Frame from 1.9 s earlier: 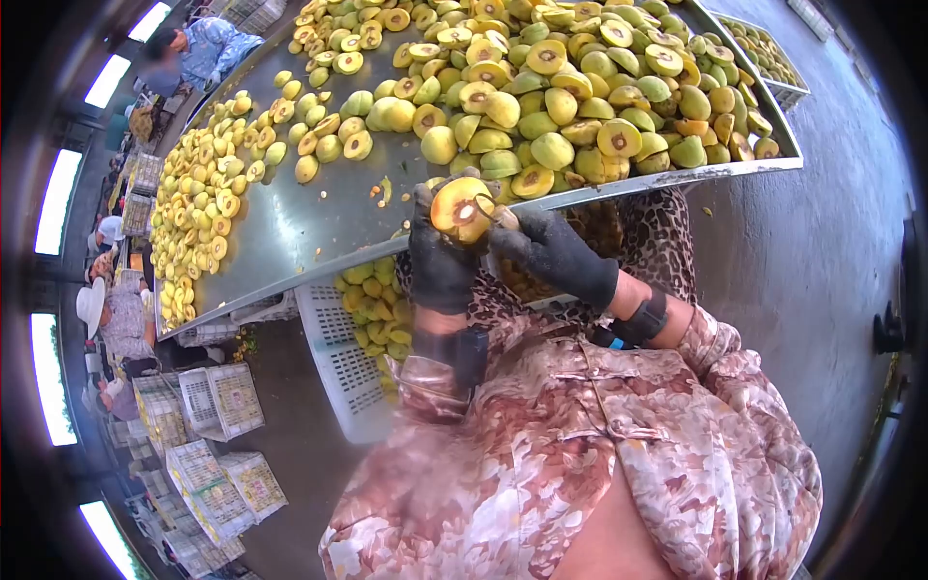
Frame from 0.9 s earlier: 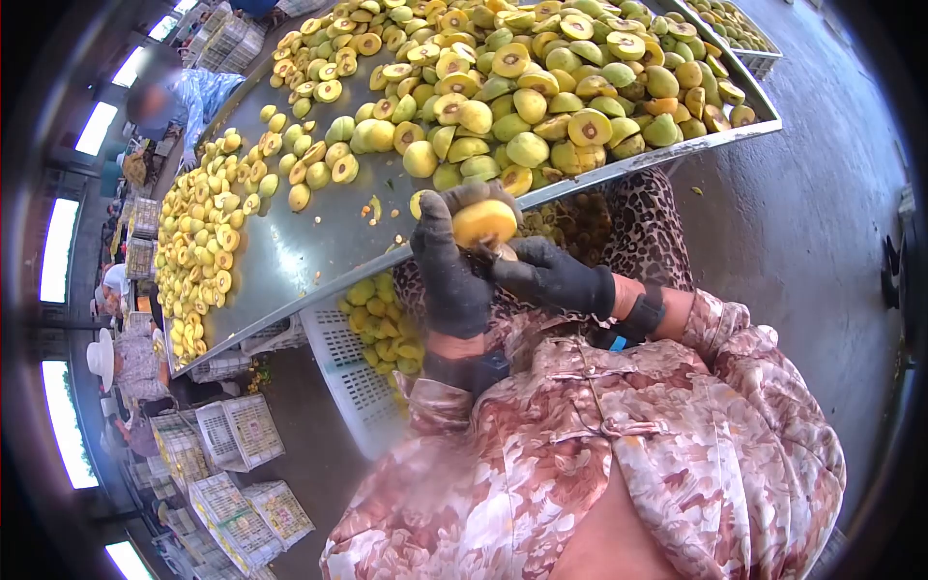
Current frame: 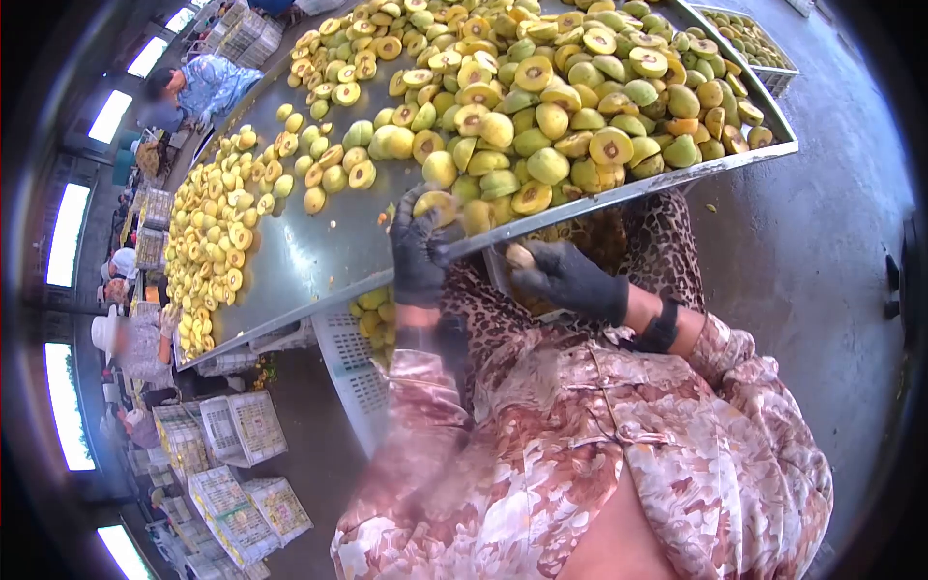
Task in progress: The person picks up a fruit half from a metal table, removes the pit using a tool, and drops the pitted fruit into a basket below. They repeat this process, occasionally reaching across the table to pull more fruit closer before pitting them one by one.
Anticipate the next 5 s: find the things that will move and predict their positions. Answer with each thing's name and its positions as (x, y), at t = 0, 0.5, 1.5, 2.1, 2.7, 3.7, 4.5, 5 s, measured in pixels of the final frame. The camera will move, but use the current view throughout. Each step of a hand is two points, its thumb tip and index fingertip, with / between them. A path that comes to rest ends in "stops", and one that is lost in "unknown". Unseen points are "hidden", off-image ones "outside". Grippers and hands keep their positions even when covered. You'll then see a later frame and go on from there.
wooden-handled pitting tool: (518, 255) (521, 227) (519, 227) (459, 235) hidden (496, 252) (550, 286) (540, 241)
yellow peach half: (436, 210) (506, 214) (453, 253) (376, 277) (348, 300) (472, 250) hidden hidden
left hand: (437, 210)/(434, 191) (464, 213)/(492, 185) (435, 215)/(467, 208) (367, 233)/(386, 221) (337, 261)/(370, 230) (446, 213)/(464, 204) (375, 264)/(357, 250) (401, 180)/(422, 164)
right hand: (513, 278)/(514, 273) (516, 252)/(520, 232) (506, 248)/(498, 239) (459, 263)/(454, 266) (439, 277)/(434, 257) (505, 287)/(484, 280) (539, 297)/(545, 288) (536, 267)/(528, 249)

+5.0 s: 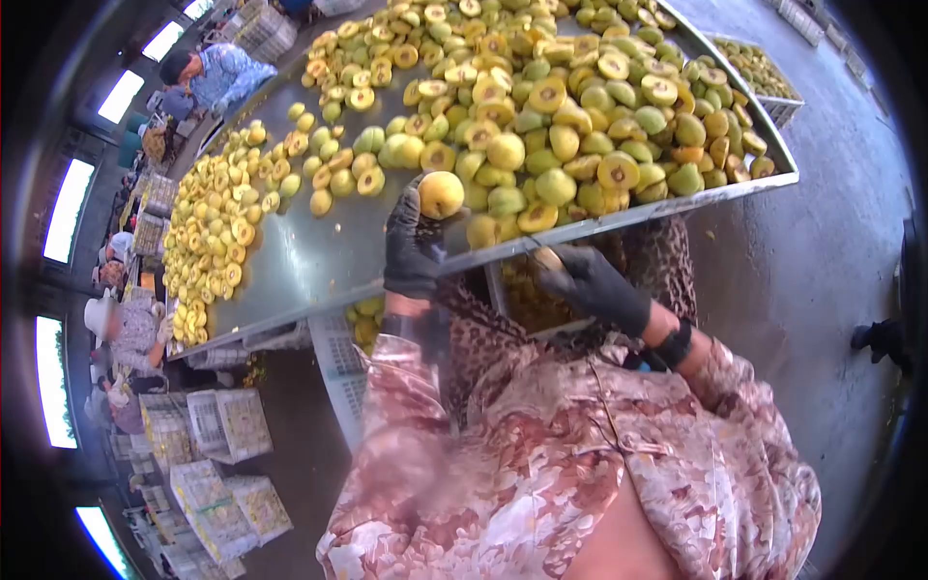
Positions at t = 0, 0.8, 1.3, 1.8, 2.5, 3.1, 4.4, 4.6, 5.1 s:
wooden-handled pitting tool: (545, 258) (507, 168) (491, 250) (516, 266) (549, 287) (507, 250) (531, 253) (531, 251) (524, 282)
yellow peach half: (439, 194) (430, 246) (465, 240) (501, 241) hidden hidden hidden hidden hidden
yellow-green peach half: hidden hidden hidden hidden (458, 206) (473, 231) (508, 241) (507, 242) (511, 259)
left hand: (414, 189)/(435, 175) (392, 259)/(421, 229) (468, 247)/(451, 216) (466, 223)/(492, 226) (365, 279)/(364, 274) (458, 233)/(460, 200) (465, 245)/(494, 226) (464, 237)/(488, 219) (461, 232)/(499, 239)
right hand: (540, 283)/(533, 266) (497, 190)/(510, 187) (488, 270)/(477, 259) (498, 285)/(478, 257) (548, 302)/(553, 295) (515, 275)/(516, 264) (530, 268)/(529, 247) (525, 266)/(520, 236) (518, 297)/(502, 294)

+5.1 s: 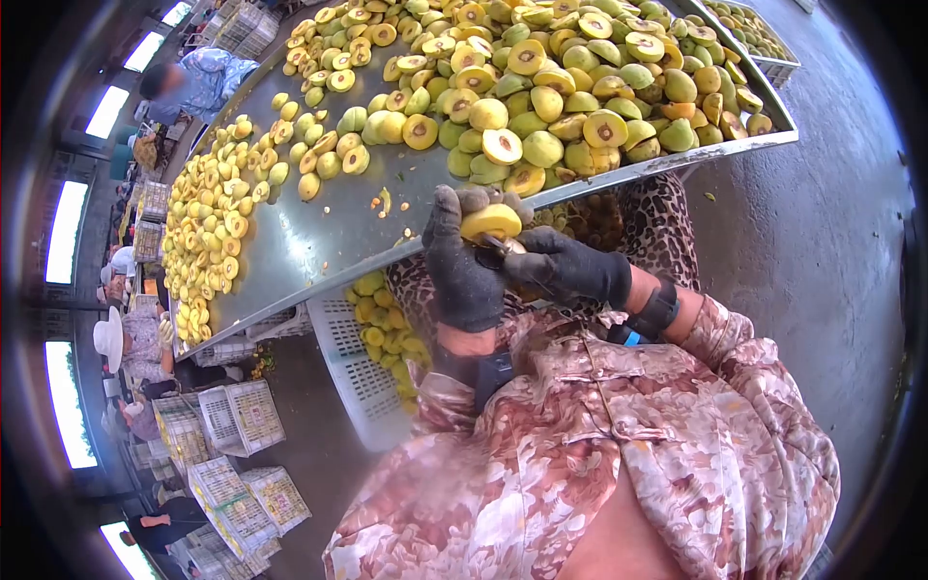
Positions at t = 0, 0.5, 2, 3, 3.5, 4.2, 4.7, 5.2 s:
wooden-handled pitting tool: (508, 246) (531, 223) (541, 206) (540, 259) (530, 245) (522, 228) (504, 218) (530, 311)
yellow peach half: (468, 199) (468, 199) (511, 197) (530, 233) hidden hidden hidden hidden
yellow peach half with red centre: (420, 132) (420, 132) (420, 132) (420, 132) (420, 132) (425, 201) (481, 205) (408, 263)
left hand: (435, 199)/(477, 203) (390, 210)/(386, 205) (480, 189)/(490, 168) (489, 186)/(519, 211) (413, 150)/(404, 116) (382, 195)/(418, 174) (449, 200)/(473, 169) (383, 245)/(403, 240)
right hand: (501, 263)/(487, 261) (530, 242)/(534, 234) (538, 224)/(535, 215) (524, 290)/(501, 270) (531, 262)/(532, 268) (525, 254)/(525, 246) (491, 241)/(485, 221) (538, 309)/(528, 297)

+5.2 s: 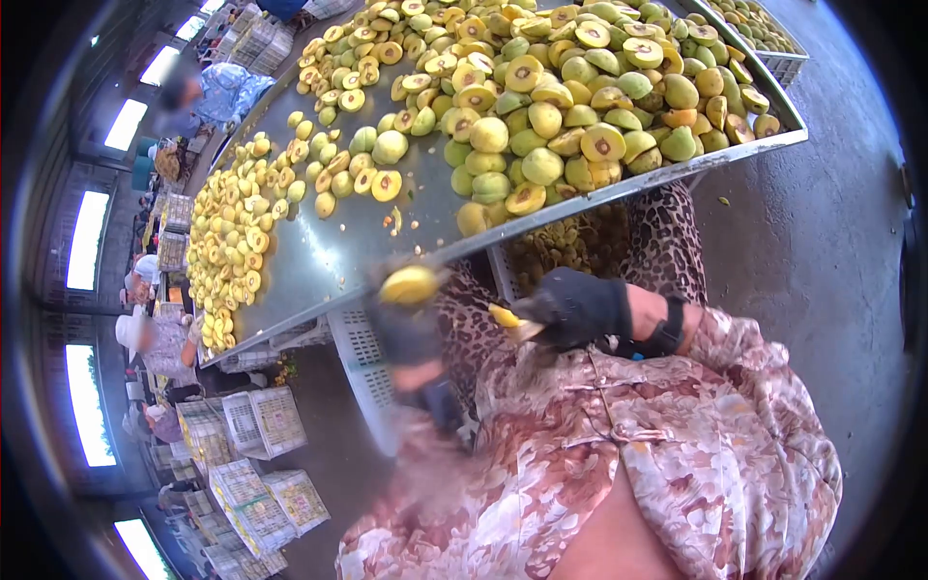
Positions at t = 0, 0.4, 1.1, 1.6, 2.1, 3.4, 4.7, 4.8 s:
wooden-handled pitting tool: (525, 329) (556, 253) (511, 213) (534, 271) (543, 265) (534, 252) (483, 223) (486, 223)
yellow peach half: (489, 135) (493, 134) (484, 202) (519, 241) hidden hidden hidden hidden
yellow peach half with red centre: (386, 184) (386, 184) (386, 184) (386, 184) (386, 184) (520, 220) hidden hidden
yellow peach half: (365, 180) (365, 180) (365, 180) (365, 180) (365, 180) (365, 180) (454, 221) (460, 217)
left hand: (384, 269)/(404, 262) (493, 158)/(484, 117) (479, 212)/(466, 173) (472, 213)/(520, 201) (358, 207)/(353, 211) (471, 187)/(512, 196) (409, 216)/(439, 184) (416, 213)/(446, 181)
right hand: (533, 326)/(524, 315) (552, 253)/(568, 261) (506, 235)/(491, 205) (512, 284)/(490, 250) (556, 274)/(558, 270) (503, 271)/(493, 247) (476, 239)/(466, 230) (475, 240)/(462, 224)

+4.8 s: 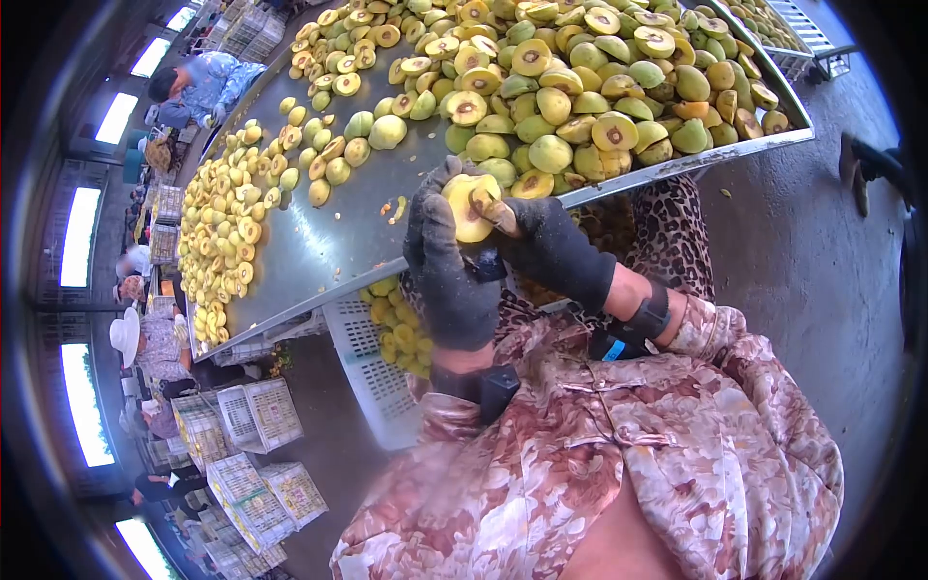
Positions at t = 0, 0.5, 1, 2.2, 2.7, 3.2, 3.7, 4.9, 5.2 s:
wooden-handled pitting tool: (497, 213) (514, 208) (498, 218) (549, 269) (519, 205) (525, 209) (561, 233) (556, 258) (558, 201)
pale green peach half: (387, 132) (387, 132) (387, 132) (387, 132) (433, 157) (502, 195) (549, 205) hidden hidden
bunch of peach halves: hidden hidden hidden (342, 145) (342, 145) (342, 145) (342, 145) (359, 160) (432, 166)
left hand: (425, 203)/(456, 168) (494, 194)/(462, 166) (433, 167)/(465, 169) (367, 189)/(342, 171) (403, 157)/(416, 139) (480, 201)/(487, 166) (513, 178)/(547, 176) (316, 153)/(317, 156) (401, 142)/(397, 127)
right hand: (485, 232)/(472, 215) (502, 212)/(484, 197) (479, 238)/(466, 231) (570, 282)/(567, 273) (515, 222)/(518, 216) (513, 234)/(511, 228) (539, 234)/(530, 234) (562, 263)/(561, 251) (547, 223)/(541, 211)

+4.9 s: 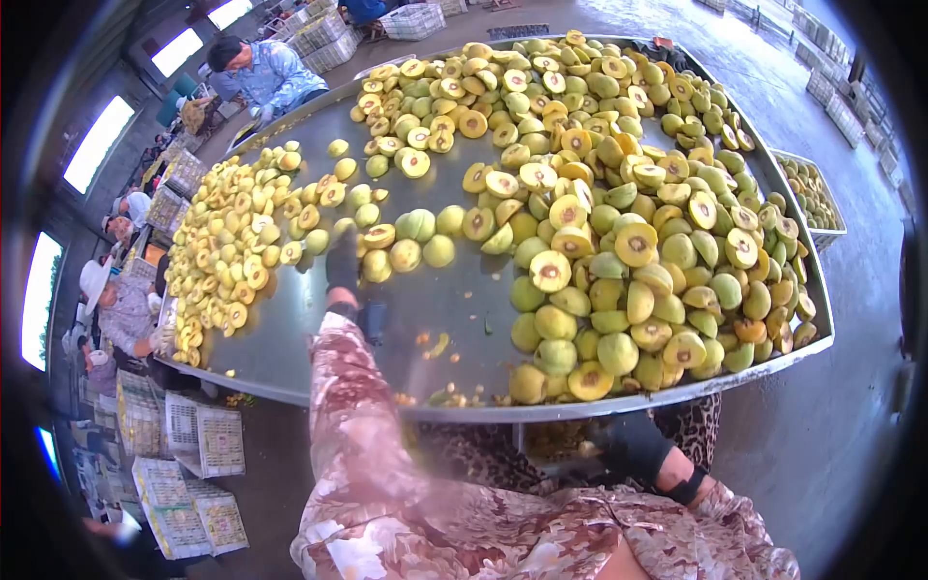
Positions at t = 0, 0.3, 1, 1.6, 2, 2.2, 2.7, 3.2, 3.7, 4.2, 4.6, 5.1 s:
wooden-handled pitting tool: (587, 448) (625, 426) (537, 95) (580, 260) (608, 358) (610, 358) (596, 371) (673, 369) (642, 437) (644, 442) (611, 422) (599, 434)
yellow peach half: hidden hidden hidden hidden hidden hidden hidden (646, 399) (615, 449) (615, 428) (590, 416) (583, 420)
bunch of peach halves: (394, 246) (468, 282) (475, 359) stops
heap of peach halves: (529, 174) (529, 174) (520, 149) (525, 280) (524, 284) (553, 280) (578, 278) (541, 295) stops
left hand: (359, 234)/(357, 233) (462, 270)/(461, 249) (487, 134)/(473, 119) (465, 255)/(468, 243) (414, 171)/(401, 173) (448, 162)/(427, 156) (526, 215)/(536, 204) (632, 410)/(642, 352) (616, 418)/(635, 399) (611, 434)/(622, 395) (562, 398)/(598, 380) (546, 404)/(588, 384)
right hand: (592, 454)/(594, 443) (609, 445)/(607, 432) (544, 125)/(537, 110) (585, 276)/(561, 251) (615, 341)/(592, 324) (612, 345)/(597, 322) (605, 358)/(595, 337) (651, 384)/(637, 374) (645, 448)/(647, 440) (642, 457)/(645, 449) (605, 441)/(619, 437) (584, 450)/(596, 440)

